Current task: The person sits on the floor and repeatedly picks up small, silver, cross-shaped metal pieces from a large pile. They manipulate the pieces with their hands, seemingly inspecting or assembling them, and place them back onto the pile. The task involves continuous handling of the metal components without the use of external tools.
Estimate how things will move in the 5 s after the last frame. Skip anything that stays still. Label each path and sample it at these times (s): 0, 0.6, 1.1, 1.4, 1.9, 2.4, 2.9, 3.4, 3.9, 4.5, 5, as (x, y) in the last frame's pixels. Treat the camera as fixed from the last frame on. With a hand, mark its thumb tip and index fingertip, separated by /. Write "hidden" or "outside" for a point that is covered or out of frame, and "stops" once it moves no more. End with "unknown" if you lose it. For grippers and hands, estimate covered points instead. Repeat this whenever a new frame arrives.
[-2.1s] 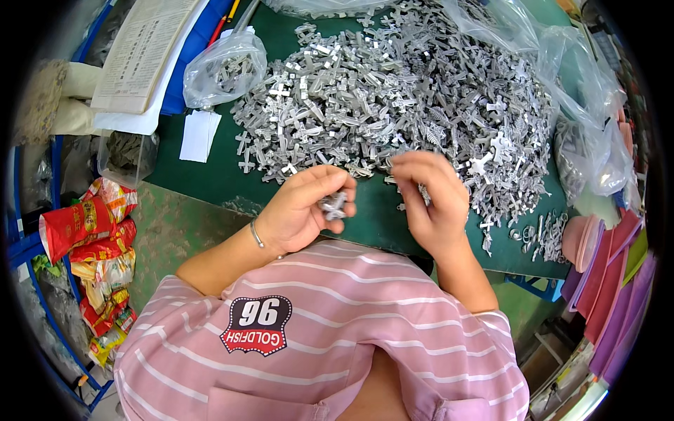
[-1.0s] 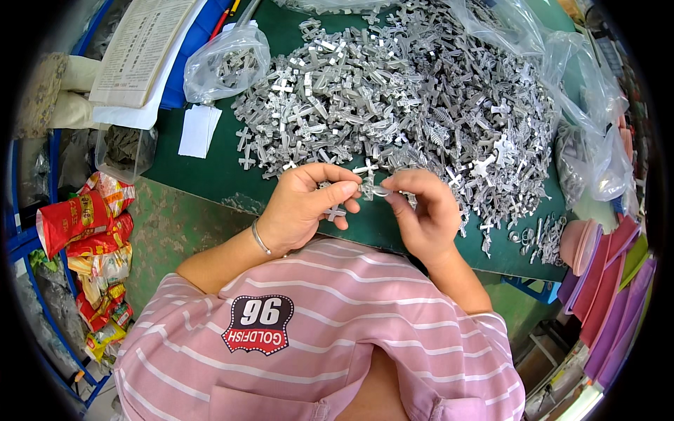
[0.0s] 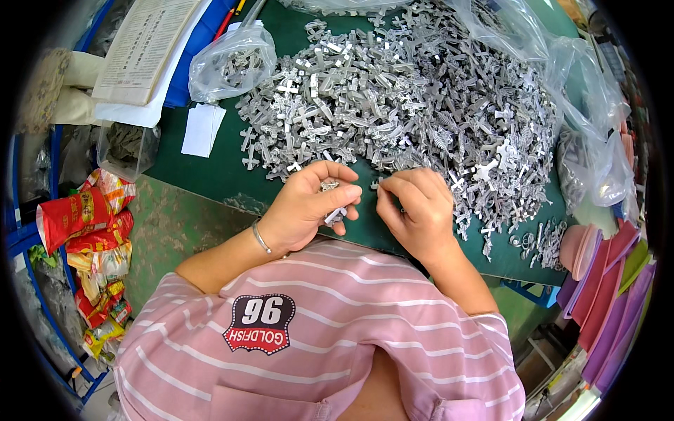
bunch of silver metal crosses: (333, 205) (335, 207) (334, 206) (337, 206) (331, 190) (333, 193) (348, 214) (342, 207) (342, 205) (341, 211) (345, 204)
left hand: (352, 186)/(353, 181) (352, 187)/(353, 186) (353, 186)/(355, 184) (358, 192)/(362, 190) (363, 198)/(360, 180) (361, 196)/(364, 185) (353, 187)/(366, 194) (359, 189)/(363, 188) (360, 190)/(364, 188) (356, 194)/(358, 195) (362, 185)/(367, 184)
right hand: (386, 188)/(390, 185) (388, 198)/(392, 189) (385, 199)/(386, 192) (388, 199)/(394, 195) (384, 207)/(397, 184) (389, 201)/(402, 182) (392, 196)/(392, 189) (394, 191)/(397, 185) (396, 199)/(408, 185) (402, 174)/(407, 163) (401, 187)/(397, 183)

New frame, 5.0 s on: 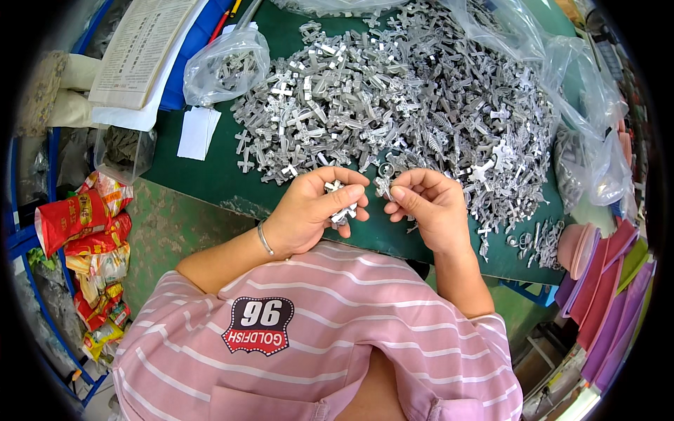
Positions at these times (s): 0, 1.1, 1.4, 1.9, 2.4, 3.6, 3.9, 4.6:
bunch of silver metal crosses: (340, 206) (340, 217) (340, 214) (344, 211) (345, 212) (342, 202) (346, 191) (567, 108)
silver metal cross: hidden (391, 193) (392, 190) (388, 198) (361, 204) hidden hidden hidden
silver metal cross: hidden hidden hidden hidden hidden (372, 181) (353, 176) hidden
left hand: (357, 187)/(362, 186) (357, 195)/(356, 196) (361, 200)/(359, 196) (365, 197)/(368, 194) (351, 180)/(367, 191) (348, 183)/(358, 176) (336, 158)/(364, 162) (362, 164)/(370, 147)
right hand: (396, 189)/(393, 185) (403, 201)/(409, 187) (405, 202)/(406, 190) (401, 202)/(409, 187) (373, 231)/(375, 225) (382, 194)/(396, 185) (405, 185)/(405, 168) (582, 113)/(573, 94)

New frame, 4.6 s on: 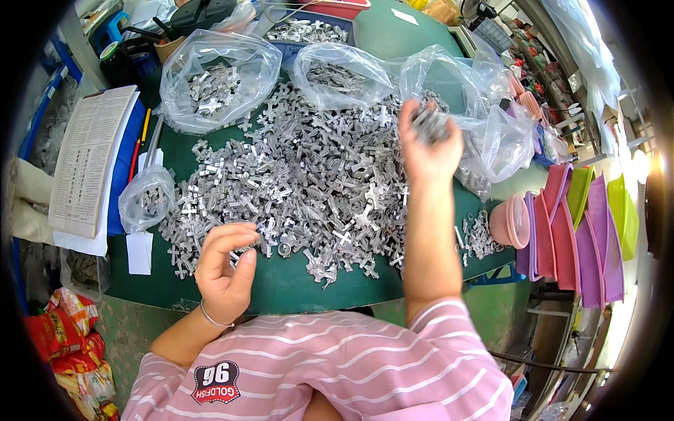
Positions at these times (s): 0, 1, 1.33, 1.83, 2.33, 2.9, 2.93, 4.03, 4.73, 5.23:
bunch of silver metal crosses: hidden hidden hidden hidden hidden (250, 285) (250, 284) (257, 288) (269, 294) (271, 298)
silver metal cross: hidden hidden (271, 260) (270, 266) (248, 288) hidden hidden hidden hidden hidden
silver metal cross: hidden hidden hidden hidden (271, 244) (271, 271) (269, 274) hidden hidden hidden
left hand: (251, 253)/(251, 240) (242, 281)/(248, 274) (236, 275)/(254, 264) (232, 269)/(258, 263) (243, 277)/(254, 267) (254, 273)/(260, 268) (252, 272)/(260, 268) (254, 269)/(263, 262) (278, 287)/(279, 274) (281, 283)/(287, 276)
right hand: (446, 118)/(432, 107) (293, 235)/(278, 227) (275, 255)/(273, 251) (282, 266)/(271, 262) (275, 240)/(272, 232) (280, 271)/(273, 260) (278, 277)/(272, 267) (290, 266)/(284, 260) (306, 281)/(302, 277) (309, 282)/(314, 273)

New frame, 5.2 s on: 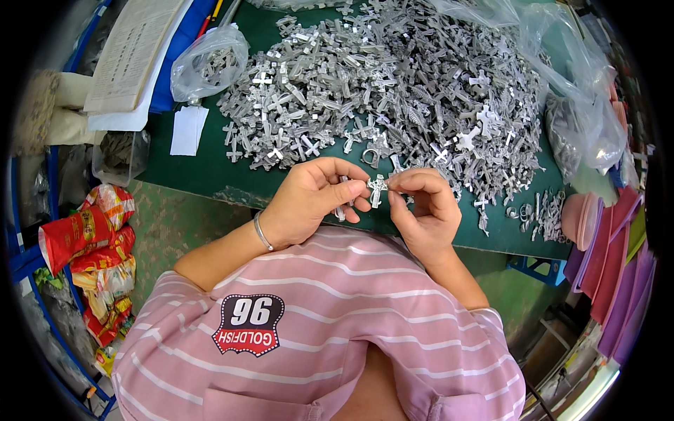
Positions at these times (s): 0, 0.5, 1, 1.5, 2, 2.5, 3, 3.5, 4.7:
bunch of silver metal crosses: (341, 202) (362, 206) (383, 198) (397, 215) (429, 219) (413, 236) (399, 234) (403, 234) (401, 229)
silver metal cross: (377, 188) (377, 203) hidden hidden hidden hidden hidden hidden hidden
silver metal cross: hidden hidden (411, 194) (423, 208) (451, 218) hidden hidden hidden hidden
silver metal cross: hidden hidden hidden hidden hidden (457, 206) (449, 210) (411, 225) hidden
left hand: (360, 186)/(366, 180) (368, 175)/(379, 182) (380, 180)/(392, 172) (413, 208)/(416, 199) (441, 214)/(447, 208) (424, 210)/(432, 218) (414, 225)/(418, 217) (411, 203)/(423, 215) (409, 199)/(422, 210)
right hand: (392, 194)/(404, 183) (391, 216)/(402, 211) (414, 204)/(423, 189) (437, 210)/(435, 201) (456, 227)/(460, 221) (434, 246)/(445, 245) (451, 221)/(459, 217) (427, 240)/(436, 237) (429, 233)/(440, 232)

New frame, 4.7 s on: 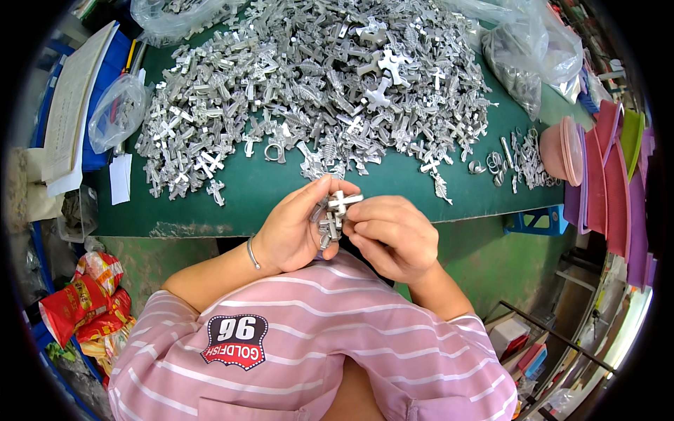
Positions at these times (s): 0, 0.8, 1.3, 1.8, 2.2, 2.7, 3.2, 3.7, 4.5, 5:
silver metal cross: hidden (383, 166) (374, 186) hidden hidden hidden hidden hidden hidden hidden
silver metal cross: hidden hidden hidden (361, 140) (365, 165) (341, 200) hidden hidden hidden hidden
silver metal cross: hidden hidden hidden hidden hidden (386, 165) (393, 163) (393, 163) (380, 189) hidden
left hand: (330, 184)/(352, 193) (341, 198)/(346, 198) (341, 196)/(351, 198) (330, 181)/(347, 199) (333, 186)/(348, 197) (327, 183)/(346, 193) (336, 200)/(339, 202) (336, 197)/(336, 207) (326, 180)/(352, 193) (327, 185)/(347, 197)
right hand: (365, 217)/(374, 211) (395, 182)/(398, 176) (383, 203)/(391, 197) (371, 149)/(375, 142) (376, 179)/(386, 175) (363, 226)/(368, 222) (399, 175)/(405, 165) (400, 173)/(403, 156) (387, 197)/(381, 181) (426, 174)/(435, 163)

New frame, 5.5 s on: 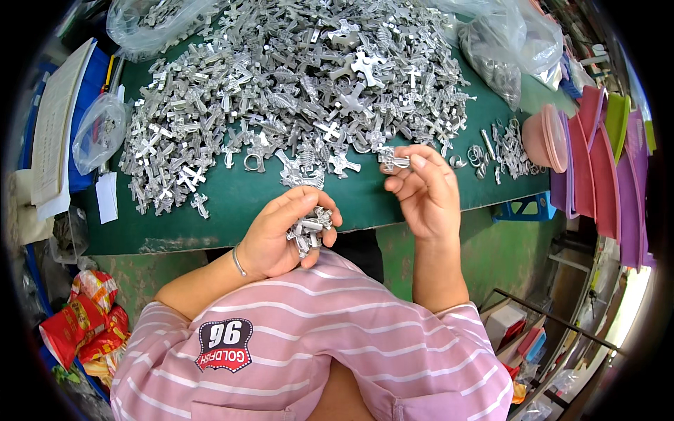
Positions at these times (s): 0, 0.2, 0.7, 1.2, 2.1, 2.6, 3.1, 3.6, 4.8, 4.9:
bunch of silver metal crosses: (309, 229) (309, 229) (309, 229) (310, 228) (309, 232) (292, 219) (109, 155) (254, 151) hidden hidden
silver metal cross: (392, 160) (381, 163) (356, 184) hidden hidden hidden hidden hidden hidden hidden
silver metal cross: hidden hidden hidden (398, 160) (380, 176) hidden hidden hidden hidden hidden
silver metal cross: hidden hidden hidden hidden hidden hidden hidden hidden (399, 165) (385, 167)
left hand: (309, 192)/(327, 204) (307, 191)/(328, 204) (302, 188)/(334, 199) (308, 194)/(331, 200) (309, 198)/(331, 202) (294, 201)/(302, 197) (99, 141)/(110, 131) (266, 131)/(266, 109) (307, 211)/(318, 208) (310, 211)/(324, 207)
right hand: (417, 158)/(408, 152) (407, 157)/(393, 153) (372, 191)/(365, 182) (392, 174)/(401, 155) (379, 199)/(380, 167) (411, 192)/(423, 169) (402, 162)/(412, 142) (333, 111)/(278, 98) (389, 166)/(396, 157) (389, 167)/(391, 158)

